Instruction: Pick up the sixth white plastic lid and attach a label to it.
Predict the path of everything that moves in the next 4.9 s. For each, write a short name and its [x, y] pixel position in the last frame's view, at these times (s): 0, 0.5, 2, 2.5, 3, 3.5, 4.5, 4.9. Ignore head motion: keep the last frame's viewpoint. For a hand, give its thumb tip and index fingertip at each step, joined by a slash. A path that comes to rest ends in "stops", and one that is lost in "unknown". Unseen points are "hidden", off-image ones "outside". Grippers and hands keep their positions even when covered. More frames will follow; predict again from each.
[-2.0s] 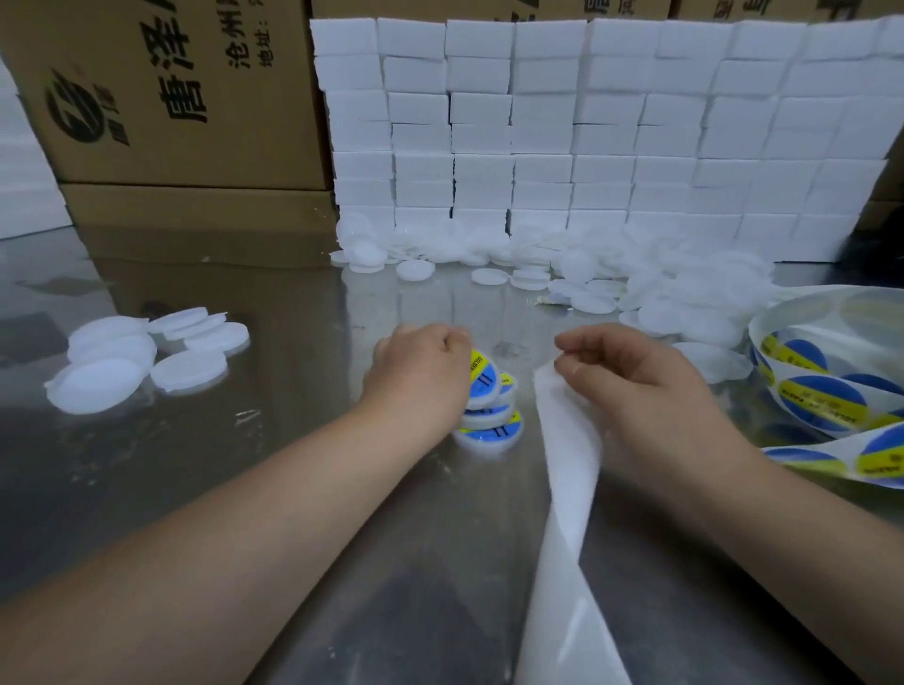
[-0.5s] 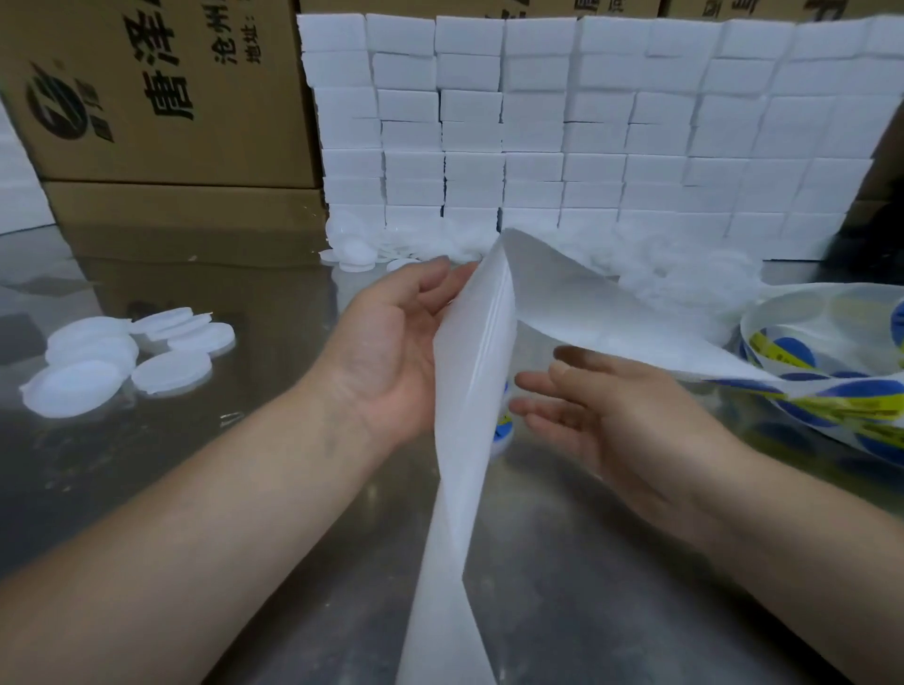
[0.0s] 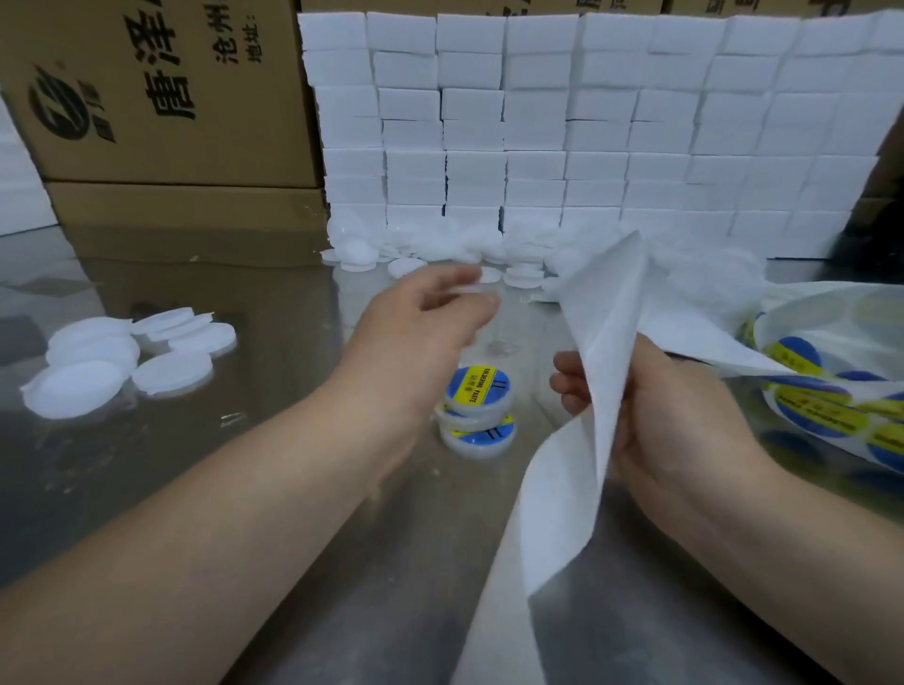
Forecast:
strip of blue and yellow labels on white backing: [607, 311] [606, 315] [554, 333] [572, 334] [577, 374] [551, 397] [548, 424] [582, 409]
round blue and yellow label: hidden hidden [573, 265] [607, 252] [598, 318] [605, 359] [572, 351] [626, 346]
round blue and yellow label: hidden hidden [624, 285] [680, 236] [662, 299] [686, 317] [614, 303] [729, 334]
left hand: [497, 279]/[501, 262] [628, 418]/[630, 328] [558, 330]/[579, 356] [557, 364]/[557, 375] [547, 411]/[578, 408] [511, 406]/[524, 418] [563, 354]/[552, 389] [505, 314]/[523, 330]
right hand: [590, 326]/[566, 336] [570, 363]/[554, 378] [569, 330]/[521, 362] [630, 308]/[608, 269] [646, 279]/[614, 291] [664, 288]/[686, 295] [560, 360]/[546, 371] [610, 357]/[592, 319]

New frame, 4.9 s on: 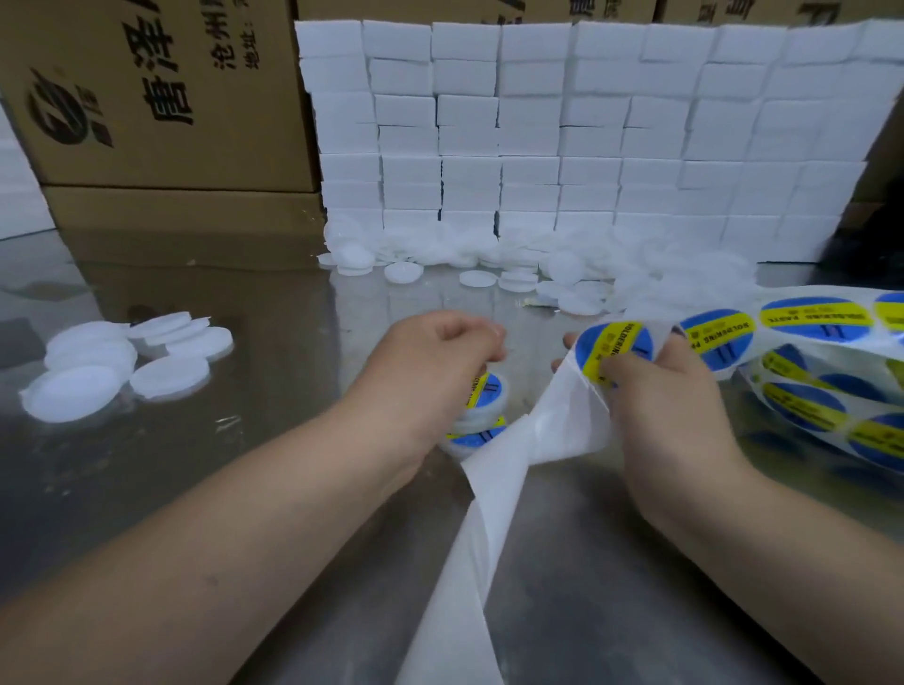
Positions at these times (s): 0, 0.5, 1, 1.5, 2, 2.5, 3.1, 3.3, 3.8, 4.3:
strip of blue and yellow labels on white backing: [572, 412] [558, 402] [553, 409] [549, 420] [548, 424] [548, 431] [546, 425] [536, 427] [544, 437] [563, 442]
white plastic lid: [404, 271] [404, 271] [404, 271] [404, 271] [426, 279] [440, 231] [574, 328] [533, 355] [538, 357] hidden
round blue and yellow label: [614, 350] [580, 335] [570, 347] [565, 354] [562, 357] [562, 355] [559, 330] [541, 333] [543, 338] [540, 343]
round blue and yellow label: [713, 339] [612, 312] hidden hidden hidden hidden hidden hidden hidden hidden
left hand: [496, 320]/[513, 335] [427, 291]/[434, 259] [418, 291]/[402, 262] [404, 290]/[391, 274] [430, 283]/[408, 289] [409, 244]/[422, 219] [563, 327]/[563, 322] [558, 351]/[557, 269] [581, 358]/[585, 310] [583, 349]/[555, 404]
right hand: [599, 361]/[581, 324] [576, 355]/[550, 346] [563, 361]/[537, 348] [558, 369]/[532, 341] [551, 374]/[529, 341] [557, 361]/[543, 326] [552, 360]/[529, 324] [537, 369]/[521, 306] [557, 362]/[564, 298] [560, 363]/[587, 275]

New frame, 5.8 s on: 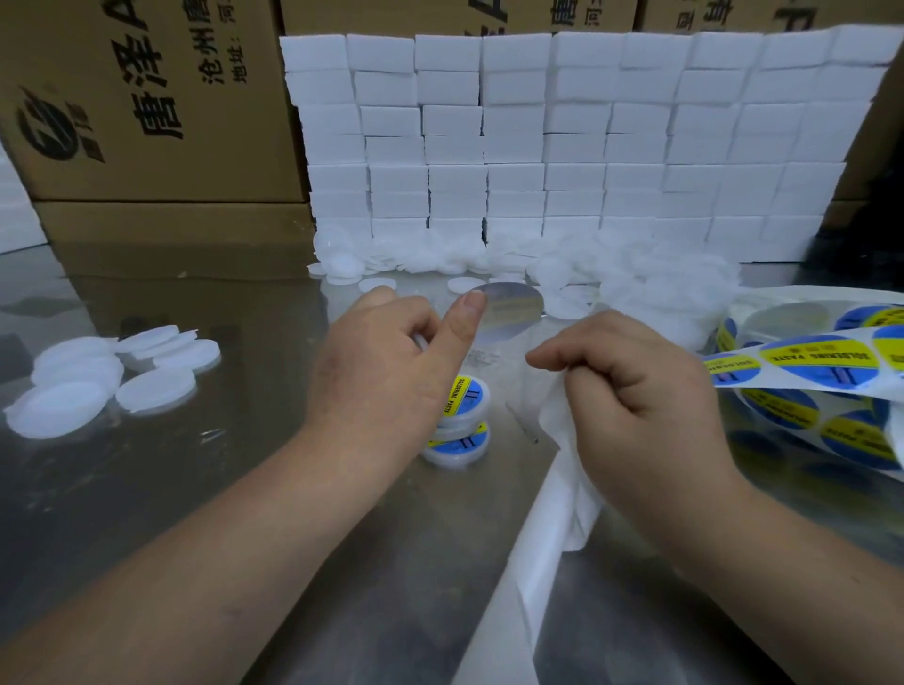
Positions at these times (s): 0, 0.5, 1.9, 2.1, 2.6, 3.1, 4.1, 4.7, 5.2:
strip of blue and yellow labels on white backing: [565, 452] [578, 437] [559, 466] [558, 469] [563, 471] [566, 471] [568, 475] [562, 455] [560, 457]
white plastic lid: [421, 342] [434, 347] [478, 342] [488, 347] [495, 354] [496, 353] [502, 347] [503, 357] [501, 356]
round blue and yellow label: [503, 311] [544, 335] [492, 350] [492, 353] [498, 355] [499, 355] [513, 358] [506, 357] [503, 356]
left hand: [478, 292]/[443, 361] [532, 346]/[457, 368] [476, 303]/[508, 287] [487, 320]/[520, 291] [509, 334]/[529, 298] [510, 335]/[531, 297] [520, 345]/[562, 306] [509, 320]/[526, 317] [493, 307]/[513, 319]
right hand: [570, 369]/[512, 364] [559, 307]/[547, 366] [505, 351]/[492, 363] [506, 352]/[501, 387] [514, 347]/[506, 376] [516, 346]/[505, 375] [517, 346]/[513, 373] [562, 317]/[531, 375] [568, 313]/[535, 381]

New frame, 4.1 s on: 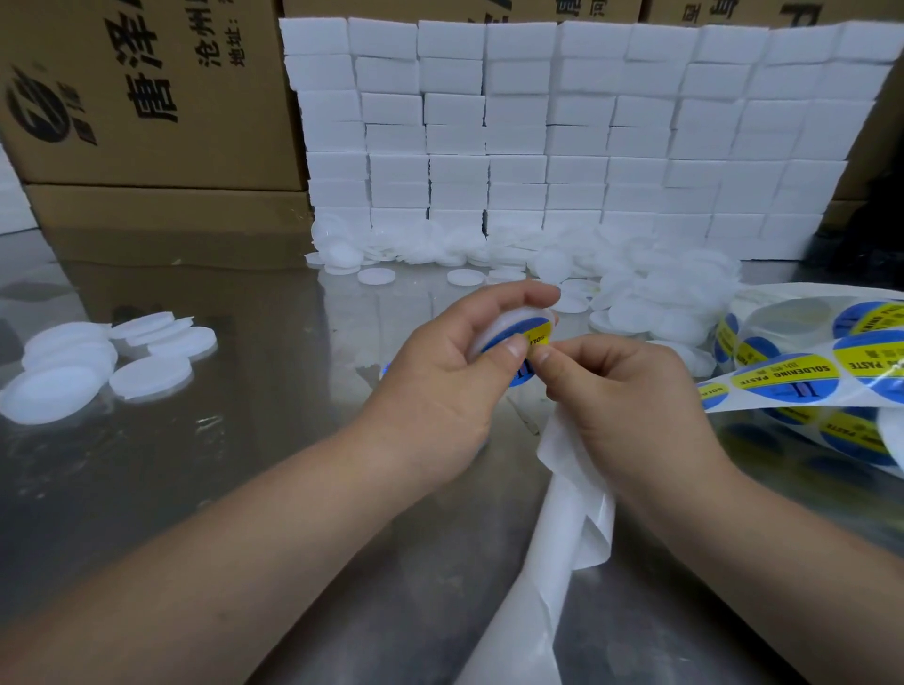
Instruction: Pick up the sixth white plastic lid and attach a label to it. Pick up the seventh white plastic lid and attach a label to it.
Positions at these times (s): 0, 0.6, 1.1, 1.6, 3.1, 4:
strip of blue and yellow labels on white backing: [572, 466] [566, 447] [564, 449] [549, 387] [536, 317] [590, 337]
white plastic lid: [508, 336] [507, 347] [505, 346] [435, 364] stops
round blue and yellow label: [518, 347] [510, 347] [508, 346] [436, 360] stops
round blue and yellow label: hidden hidden hidden hidden [610, 284] [611, 263]
left hand: [525, 334]/[571, 295] [514, 309]/[532, 306] [499, 296]/[519, 309] [431, 296]/[443, 286] [503, 327]/[517, 311] [457, 269]/[492, 298]
right hand: [522, 336]/[518, 363] [569, 306]/[535, 365] [574, 303]/[539, 372] [582, 369]/[552, 315] [608, 301]/[597, 316] [586, 319]/[586, 234]

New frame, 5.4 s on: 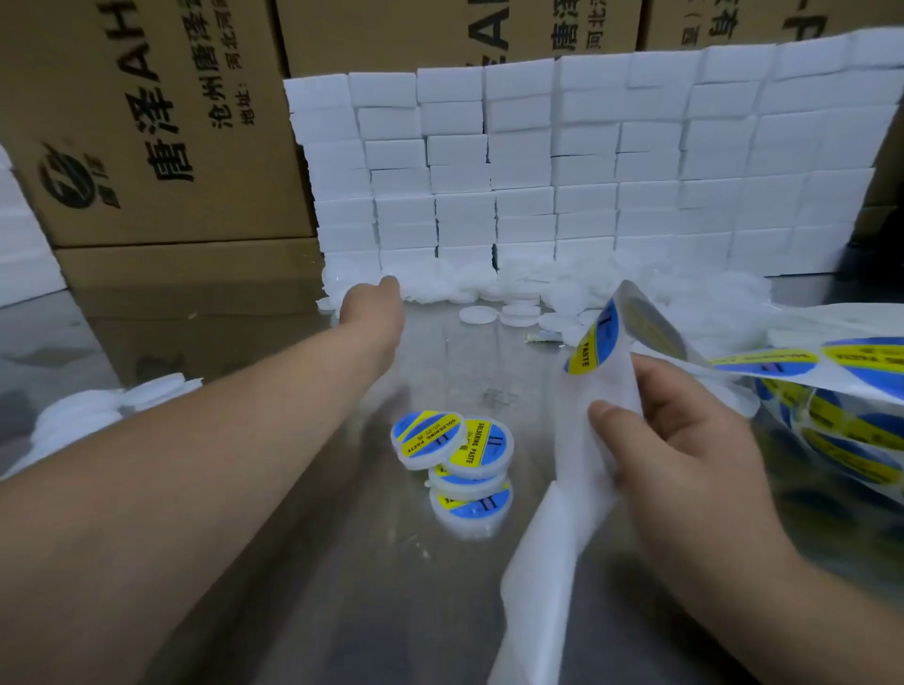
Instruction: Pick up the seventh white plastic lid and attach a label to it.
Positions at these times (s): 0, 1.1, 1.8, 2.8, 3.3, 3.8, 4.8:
strip of blue and yellow labels on white backing: [593, 403] [577, 502] [592, 491] [581, 485] [576, 460] [601, 541] [618, 522]
white plastic lid: hidden [508, 446] [509, 430] [504, 429] [437, 379] [423, 373] [441, 374]
round blue and yellow label: [593, 340] [554, 392] [562, 377] [548, 383] [508, 363] [507, 332] [560, 380]
left hand: [385, 290]/[396, 299] [602, 420]/[585, 388] [585, 400]/[570, 392] [575, 396]/[574, 406] [485, 338]/[489, 366] [460, 316]/[471, 359] [441, 315]/[461, 302]
right hand: [571, 397]/[555, 373] [572, 430]/[535, 439] [586, 419]/[540, 417] [581, 429]/[533, 429] [565, 420]/[551, 383] [613, 421]/[535, 370] [583, 370]/[579, 416]

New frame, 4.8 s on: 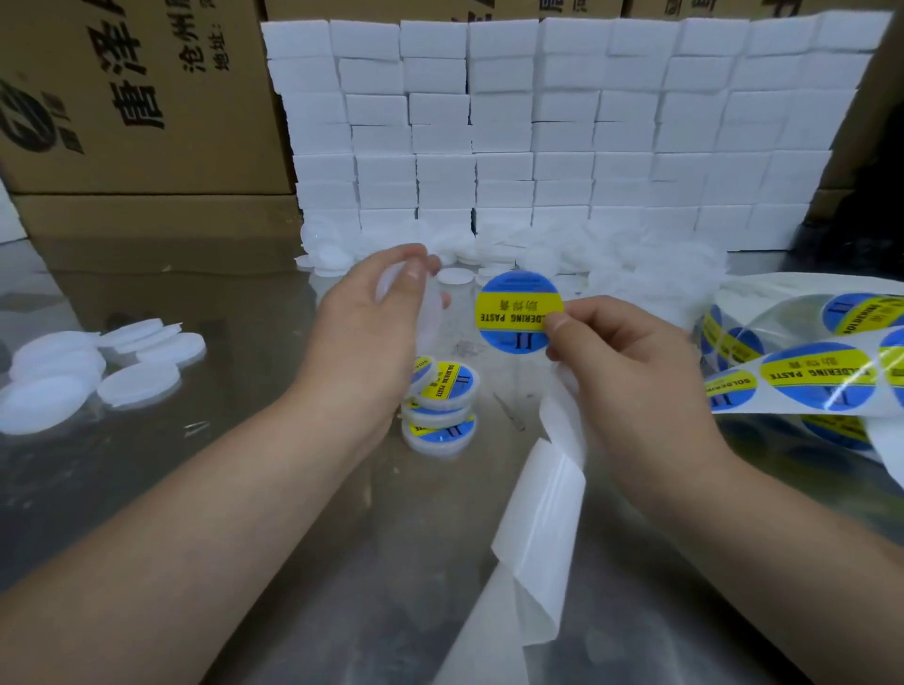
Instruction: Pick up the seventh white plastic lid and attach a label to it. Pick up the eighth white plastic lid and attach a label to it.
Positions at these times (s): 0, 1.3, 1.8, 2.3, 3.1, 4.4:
strip of blue and yellow labels on white backing: [561, 431] [555, 451] [554, 453] [543, 447] [531, 447] [501, 408]
white plastic lid: [414, 304] [479, 334] [481, 336] [473, 324] [496, 356] [464, 410]
round blue and yellow label: [518, 312] [487, 340] [487, 344] [477, 329] [497, 358] [464, 407]
left hand: [416, 256]/[434, 244] [504, 319]/[514, 279] [505, 318]/[521, 283] [484, 282]/[509, 256] [496, 311]/[525, 315] [486, 318]/[524, 314]
right hand: [541, 306]/[532, 340] [503, 328]/[496, 353] [504, 328]/[502, 358] [499, 315]/[540, 382] [520, 318]/[516, 368] [492, 377]/[478, 367]

